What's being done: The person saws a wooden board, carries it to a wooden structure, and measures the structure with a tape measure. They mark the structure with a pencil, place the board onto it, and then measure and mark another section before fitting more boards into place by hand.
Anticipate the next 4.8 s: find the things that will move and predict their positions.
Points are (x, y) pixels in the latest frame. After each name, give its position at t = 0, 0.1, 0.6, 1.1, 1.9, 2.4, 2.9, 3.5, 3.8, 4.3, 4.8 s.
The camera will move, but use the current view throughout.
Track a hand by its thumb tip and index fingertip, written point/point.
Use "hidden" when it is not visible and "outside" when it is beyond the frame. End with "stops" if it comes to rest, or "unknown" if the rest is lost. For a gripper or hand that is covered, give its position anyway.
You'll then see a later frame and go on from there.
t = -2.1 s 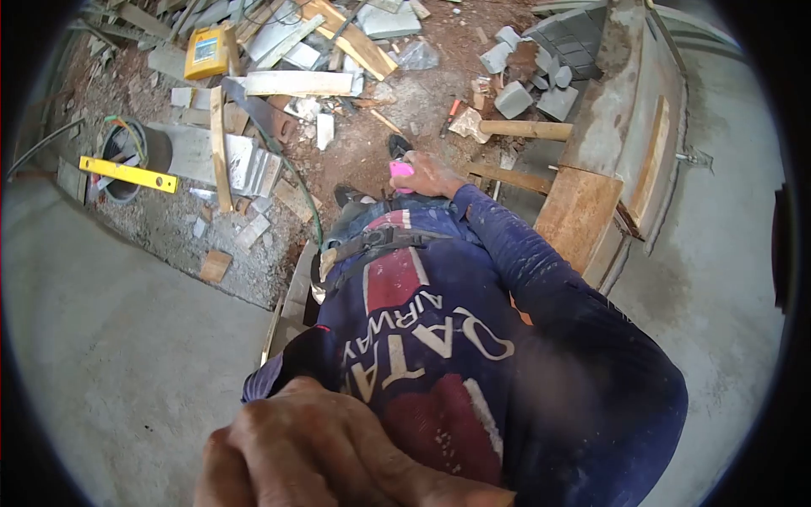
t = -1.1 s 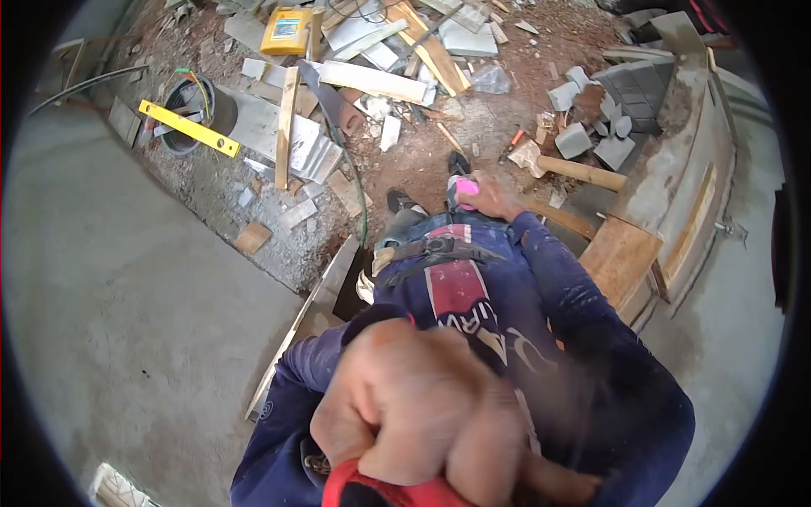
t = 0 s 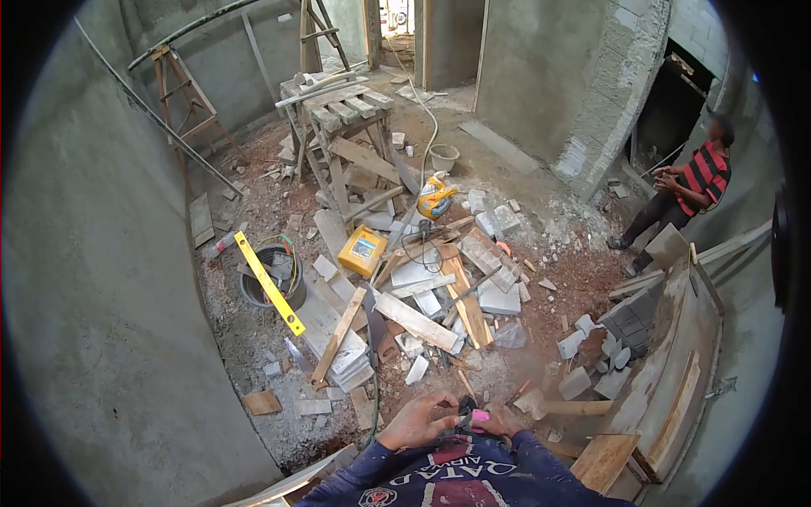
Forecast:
pink tape measure: (479, 417) (479, 420) (481, 422) (467, 400) (446, 409) (417, 405) (400, 409) (394, 373) stops
wide whitish wooden board: (416, 322) (416, 322) (416, 322) (416, 322) (416, 322) (416, 322) (412, 321) (408, 331) (394, 337) (365, 346) (346, 351)
left hand: (458, 420)/(454, 405) (457, 423)/(452, 406) (454, 432)/(454, 412) (456, 426)/(452, 391) (458, 417)/(446, 386) (432, 394)/(417, 391) (408, 401)/(399, 405) (405, 363)/(392, 361) (396, 365)/(391, 365) (373, 371)/(367, 366) (376, 373)/(366, 372)
right hand: (471, 424)/(486, 412) (471, 428)/(486, 417) (474, 431)/(488, 419) (455, 404)/(463, 386) (445, 400)/(448, 398) (464, 369)/(465, 371) (445, 341)/(453, 332) (449, 352)/(452, 351) (446, 368)/(447, 368) (407, 392)/(406, 388) (419, 364)/(420, 365)

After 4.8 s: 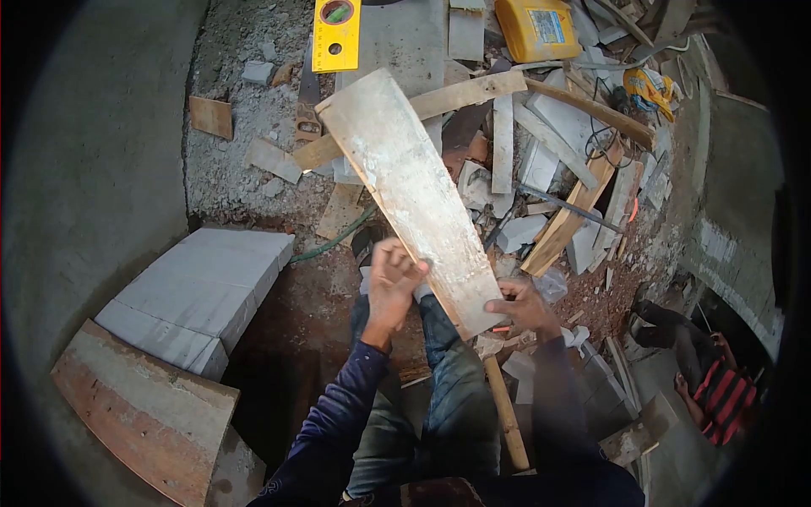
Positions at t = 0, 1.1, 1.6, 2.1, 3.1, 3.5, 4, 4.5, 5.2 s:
wide whitish wooden board: (416, 196) (406, 135) (403, 134) (411, 134) (405, 153) (446, 456) outside outside outside
narrow wooden batten: (418, 106) hidden hidden (405, 105) (402, 125) (458, 360) outside outside outside
left hand: (424, 265)/(406, 239) (295, 178)/(295, 178) (307, 177)/(301, 175) (314, 183)/(302, 176) (301, 192)/(291, 171) (341, 465)/(312, 445) outside outside outside
right hand: (490, 302)/(487, 292) (517, 92)/(521, 84) (518, 94)/(522, 81) (521, 98)/(524, 87) (534, 113)/(533, 99) (653, 274)/(649, 231) unknown

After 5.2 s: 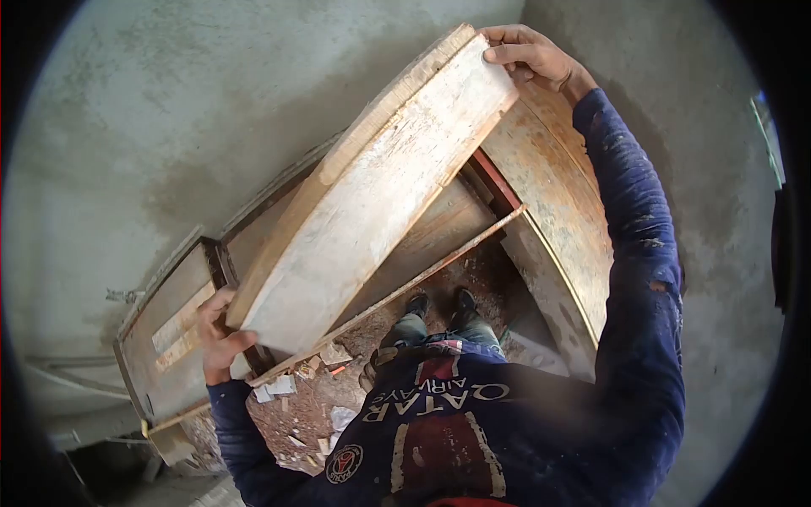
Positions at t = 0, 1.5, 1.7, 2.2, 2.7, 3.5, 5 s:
wide whitish wooden board: (374, 203) (398, 269) (419, 360) (456, 387) (536, 472) (636, 380) (629, 258)
narrow wooden batten: (337, 158) (344, 267) (351, 353) (381, 403) (445, 506) (606, 426) (614, 279)
left hand: (257, 335)/(249, 303) (392, 311)/(376, 271) (407, 368)/(394, 316) (440, 392)/(398, 338) (523, 481)/(441, 416) (687, 334)/(613, 304) (652, 262)/(580, 248)
right hand: (489, 58)/(470, 49) (410, 67)/(397, 66) (600, 92)/(582, 100) (691, 346)/(684, 331) (674, 478)/(682, 440) (673, 287)/(637, 291) (647, 265)/(618, 218)

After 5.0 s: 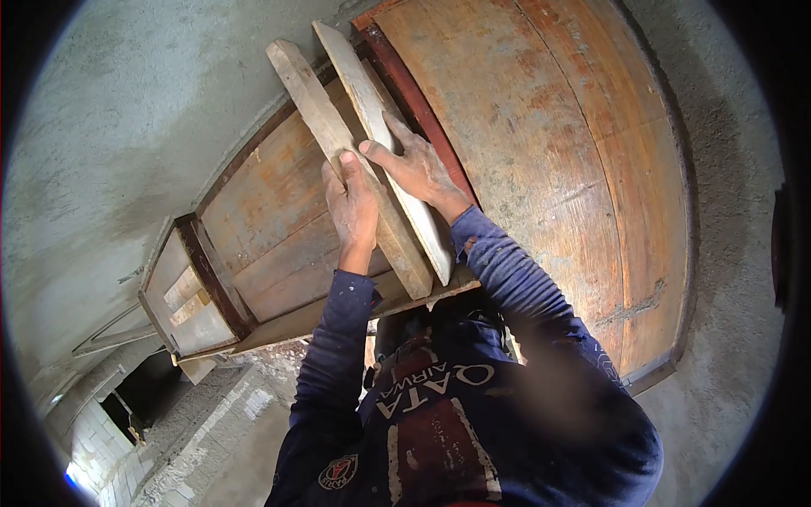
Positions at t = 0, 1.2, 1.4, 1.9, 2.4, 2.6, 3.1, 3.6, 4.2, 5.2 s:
wide whitish wooden board: (384, 146) (399, 128) (407, 146) (412, 164) (427, 163) (430, 154) (449, 141) (442, 118) (445, 114) (454, 109)
narrow wooden batten: (351, 165) (379, 141) (386, 165) (396, 174) (407, 172) (410, 165) (420, 155) (419, 123) (422, 114) (432, 115)
left hand: (346, 151)/(341, 153) (378, 107)/(376, 118) (398, 109)/(382, 117) (409, 113)/(395, 111) (408, 108)/(391, 106) (414, 106)/(396, 104) (428, 98)/(403, 99) (427, 98)/(399, 102) (427, 99)/(402, 95) (441, 92)/(418, 87)
right hand: (365, 150)/(394, 119) (389, 135)/(411, 115) (384, 159)/(401, 116) (400, 138)/(414, 106) (539, 138)/(535, 132) (529, 197)/(527, 190) (507, 251)/(511, 228) (491, 237)/(499, 213) (503, 229)/(505, 206) (509, 229)/(511, 203)

